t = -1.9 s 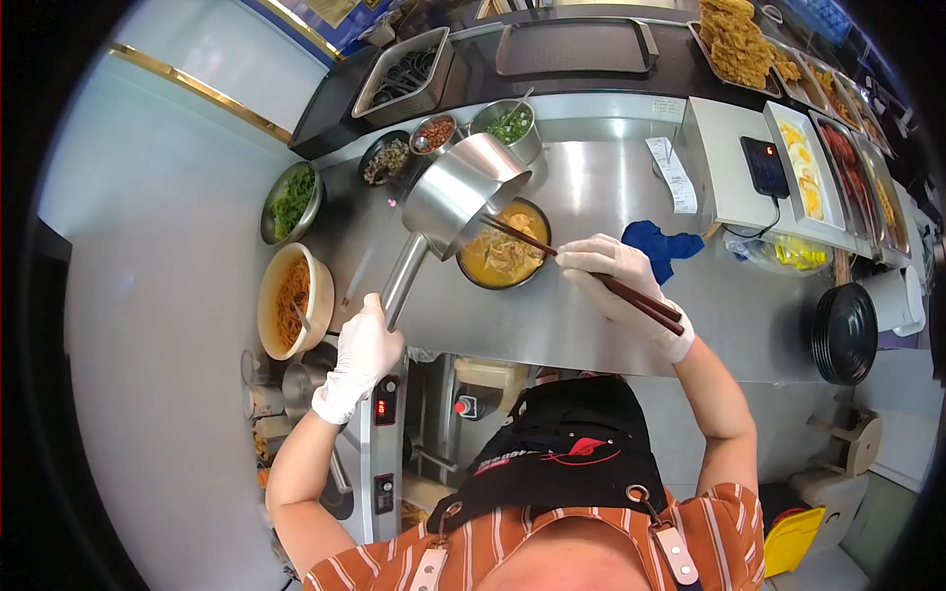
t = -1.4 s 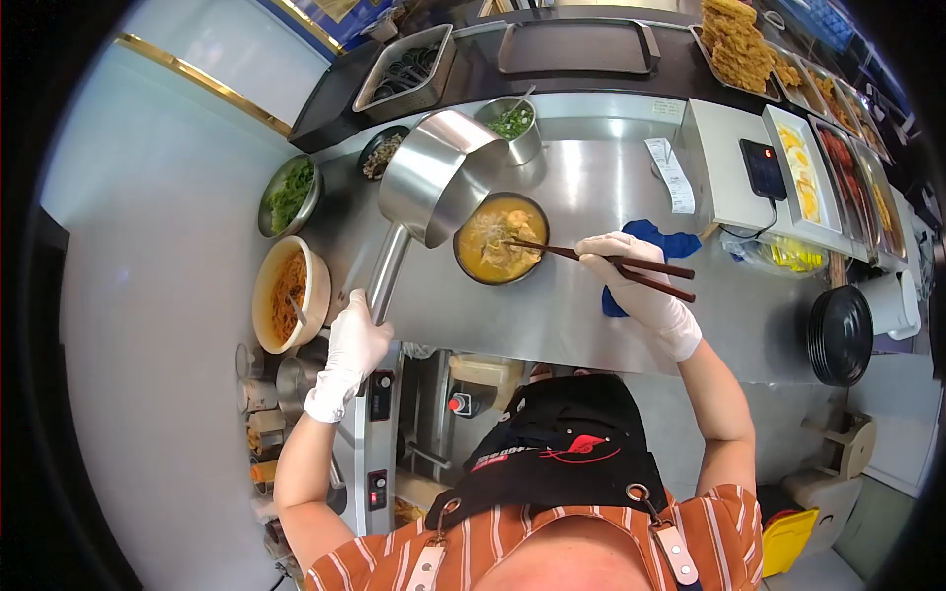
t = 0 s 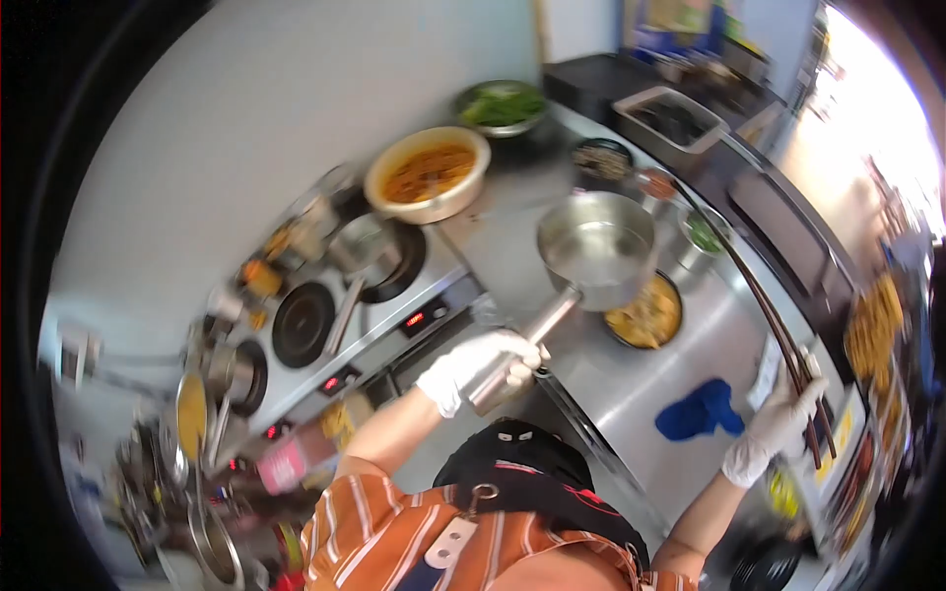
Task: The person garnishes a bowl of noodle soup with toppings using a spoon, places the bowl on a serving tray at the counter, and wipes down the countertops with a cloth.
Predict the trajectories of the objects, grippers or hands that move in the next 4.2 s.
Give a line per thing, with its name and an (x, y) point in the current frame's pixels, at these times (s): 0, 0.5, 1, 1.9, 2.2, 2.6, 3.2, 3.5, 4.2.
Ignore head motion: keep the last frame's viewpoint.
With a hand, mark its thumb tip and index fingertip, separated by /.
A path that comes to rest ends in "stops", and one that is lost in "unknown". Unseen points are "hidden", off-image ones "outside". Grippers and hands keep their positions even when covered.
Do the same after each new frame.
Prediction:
long-handled steel saucepan: (596, 251) (290, 327) (240, 345) (450, 210) (468, 203) (486, 200) (522, 231) (530, 244) (532, 238)
pair of long brown chopsticks: (766, 307) (433, 256) (372, 247) (364, 259) stops
black plastic soup ladle: hidden hidden hidden hidden hidden (698, 108) (697, 257) (686, 299) (683, 300)
left hand: (534, 353)/(542, 357) (295, 452)/(309, 445) (251, 404)/(264, 400) (419, 318)/(426, 319) (457, 284)/(456, 287) (475, 286)/(477, 290) (465, 315)/(470, 317) (465, 331)/(468, 332) (479, 340)/(481, 337)
right hand: (824, 383)/(806, 356) (392, 246)/(385, 240) (365, 272)/(358, 260) (694, 132)/(693, 133) (684, 130)/(684, 134) (697, 106)/(698, 109) (742, 275)/(741, 274) (712, 315)/(713, 312) (709, 313)/(708, 309)

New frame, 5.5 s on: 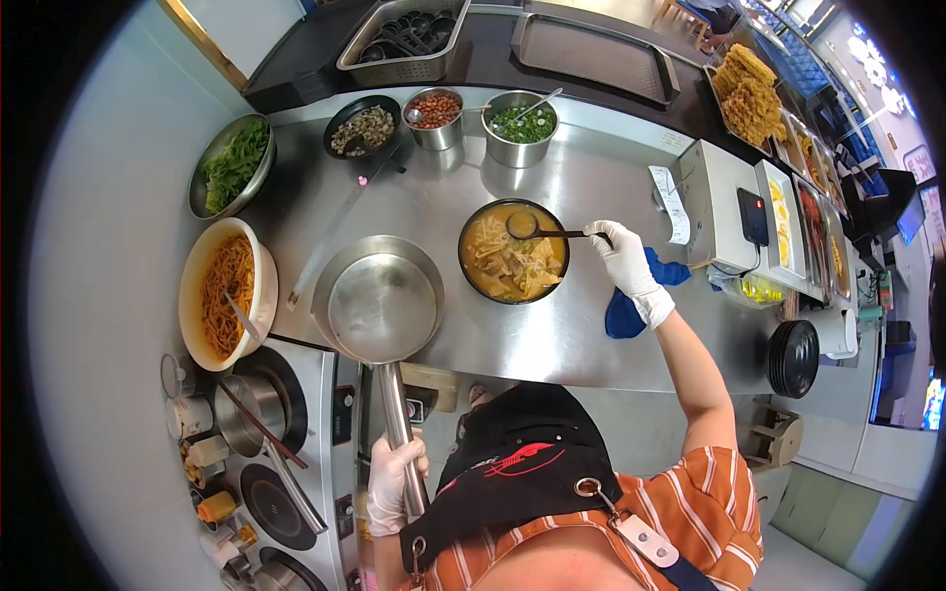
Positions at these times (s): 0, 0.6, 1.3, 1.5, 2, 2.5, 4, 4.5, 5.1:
long-handled steel saucepan: (378, 298) (392, 290) (403, 287) (402, 288) (400, 289) (396, 289) (409, 294) (407, 300) (304, 409)
black plastic soup ladle: hidden (555, 229) (485, 266) (464, 292) (545, 227) (561, 230) (514, 256) (457, 324) (317, 387)
left hand: (419, 444)/(417, 434) (423, 437)/(418, 429) (429, 435)/(422, 426) (428, 438)/(422, 430) (429, 441)/(422, 431) (432, 440)/(426, 431) (441, 439)/(434, 430) (444, 448)/(438, 439) (413, 541)/(416, 520)

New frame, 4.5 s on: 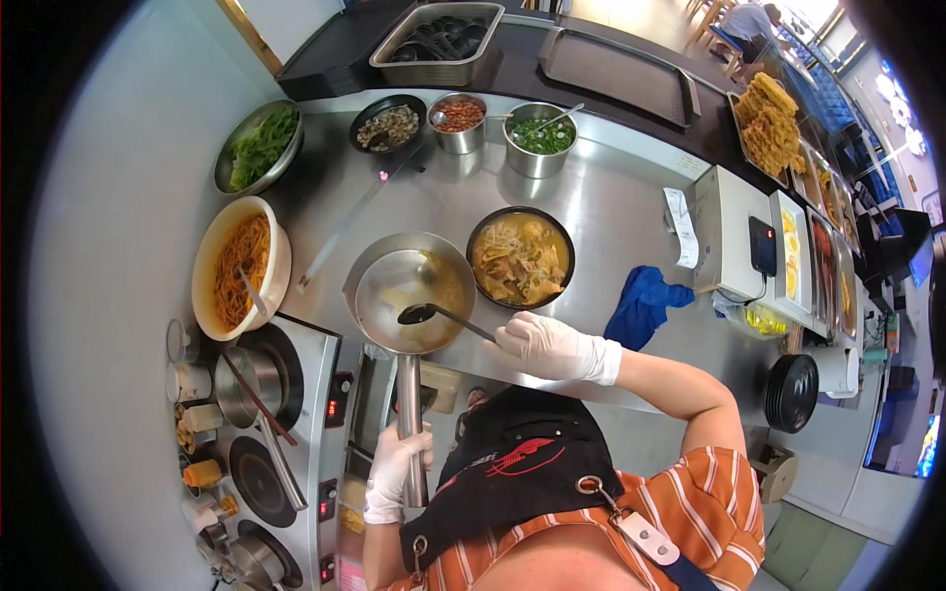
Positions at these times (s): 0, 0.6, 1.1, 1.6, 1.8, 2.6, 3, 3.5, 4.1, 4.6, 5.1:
long-handled steel saucepan: (411, 293) (306, 372) (229, 519) (246, 500) (244, 491) stops
black plastic soup ladle: (455, 319) (308, 369) (219, 502) (221, 479) (214, 428) (576, 246) (562, 242) (558, 248) stops
long metal spoon: (554, 120) (554, 120) (554, 120) (554, 120) (554, 120) (554, 120) (554, 120) (554, 120) (546, 123) (543, 114) (550, 150)
left hand: (429, 438)/(424, 429) (385, 523)/(391, 504) (303, 584)/(304, 574) (299, 547)/(306, 538) (296, 540)/(302, 540) (435, 342)/(436, 333) (482, 305)/(487, 298) (477, 291)/(486, 289) (468, 246)/(476, 254) (480, 181)/(483, 191) (510, 152)/(503, 150)
right hand: (516, 363)/(492, 343) (391, 363)/(354, 362) (242, 505)/(230, 507) (225, 473)/(218, 472) (234, 435)/(224, 429) (617, 283)/(607, 277) (602, 271)/(593, 267) (611, 271)/(597, 278) (580, 104)/(577, 112) (554, 100)/(551, 107) (567, 143)/(562, 150)

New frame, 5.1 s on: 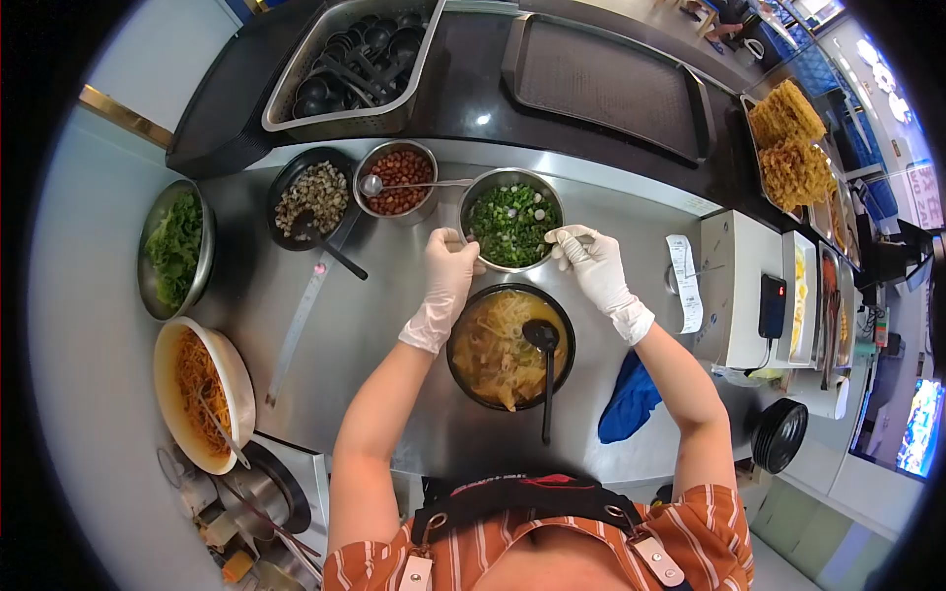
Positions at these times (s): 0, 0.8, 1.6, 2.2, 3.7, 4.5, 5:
steel pot of chopped scallions: (511, 220) (502, 241) (503, 238) (503, 236) (494, 237) stops
long metal spoon: (532, 241) (556, 277) (518, 249) (528, 266) (503, 212) stops
left hand: (476, 243)/(465, 236) (418, 276)/(416, 270) (467, 264)/(458, 250) (467, 264)/(457, 255) (388, 232)/(390, 229) (389, 215)/(383, 214) (390, 223)/(384, 220)
right hand: (558, 237)/(549, 243) (599, 276)/(589, 275) (532, 248)/(526, 245) (555, 268)/(551, 264) (438, 191)/(443, 176) (440, 198)/(445, 199) (449, 186)/(444, 194)

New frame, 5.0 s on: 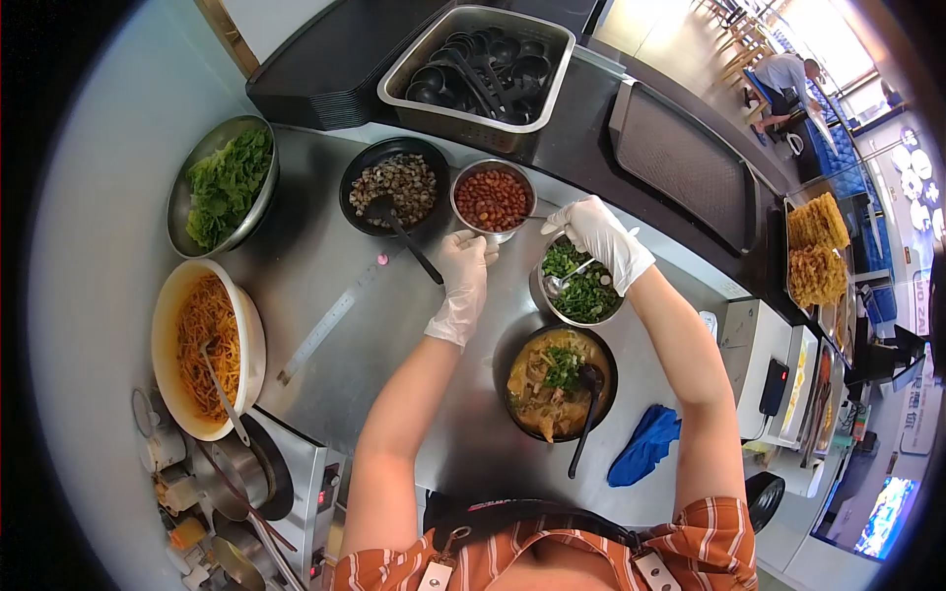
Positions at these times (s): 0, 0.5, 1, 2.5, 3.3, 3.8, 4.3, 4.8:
long metal spoon: (525, 217) (570, 265) (610, 393) (518, 208) stops
black plastic soup ladle: (405, 236) hidden hidden (405, 208) (406, 215) (528, 280) (631, 383) (605, 388)
left hand: (483, 238)/(474, 233) (479, 269)/(470, 262) (481, 304)/(472, 296) (366, 228)/(364, 221) (368, 227)/(363, 221) (362, 254)/(354, 249) (384, 340)/(377, 325) (393, 370)/(385, 355)
right hand: (557, 222)/(548, 228) (622, 284)/(613, 287) (643, 418)/(645, 423) (433, 229)/(434, 229) (438, 223)/(436, 232) (582, 305)/(563, 302) (658, 422)/(648, 407) (631, 427)/(619, 410)

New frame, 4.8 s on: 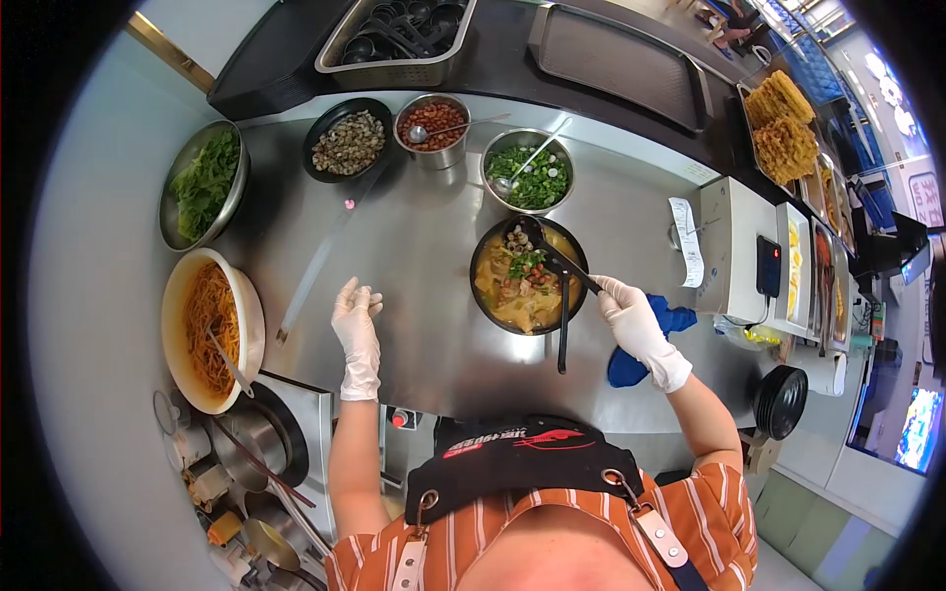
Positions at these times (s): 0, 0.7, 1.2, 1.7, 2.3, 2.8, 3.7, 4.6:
black bowl of noodle soup: (529, 275) (529, 275) (529, 275) (529, 275) (540, 285) (540, 285) (561, 292) (680, 118)
black plastic soup ladle: (560, 259) (531, 206) (358, 168) (350, 165) stops
left hand: (365, 288)/(357, 278) (366, 296)/(361, 286) (331, 258)/(332, 249) (456, 261)/(476, 265) (471, 268)/(483, 269) (474, 240)/(477, 235) (486, 264)/(509, 271) (623, 37)/(636, 87)
right hand: (600, 297)/(584, 282) (575, 255)/(571, 222) (371, 176)/(380, 178) (610, 257)/(587, 253) (608, 266)/(588, 263) (618, 272)/(588, 277) (626, 277)/(599, 279) (745, 122)/(707, 130)

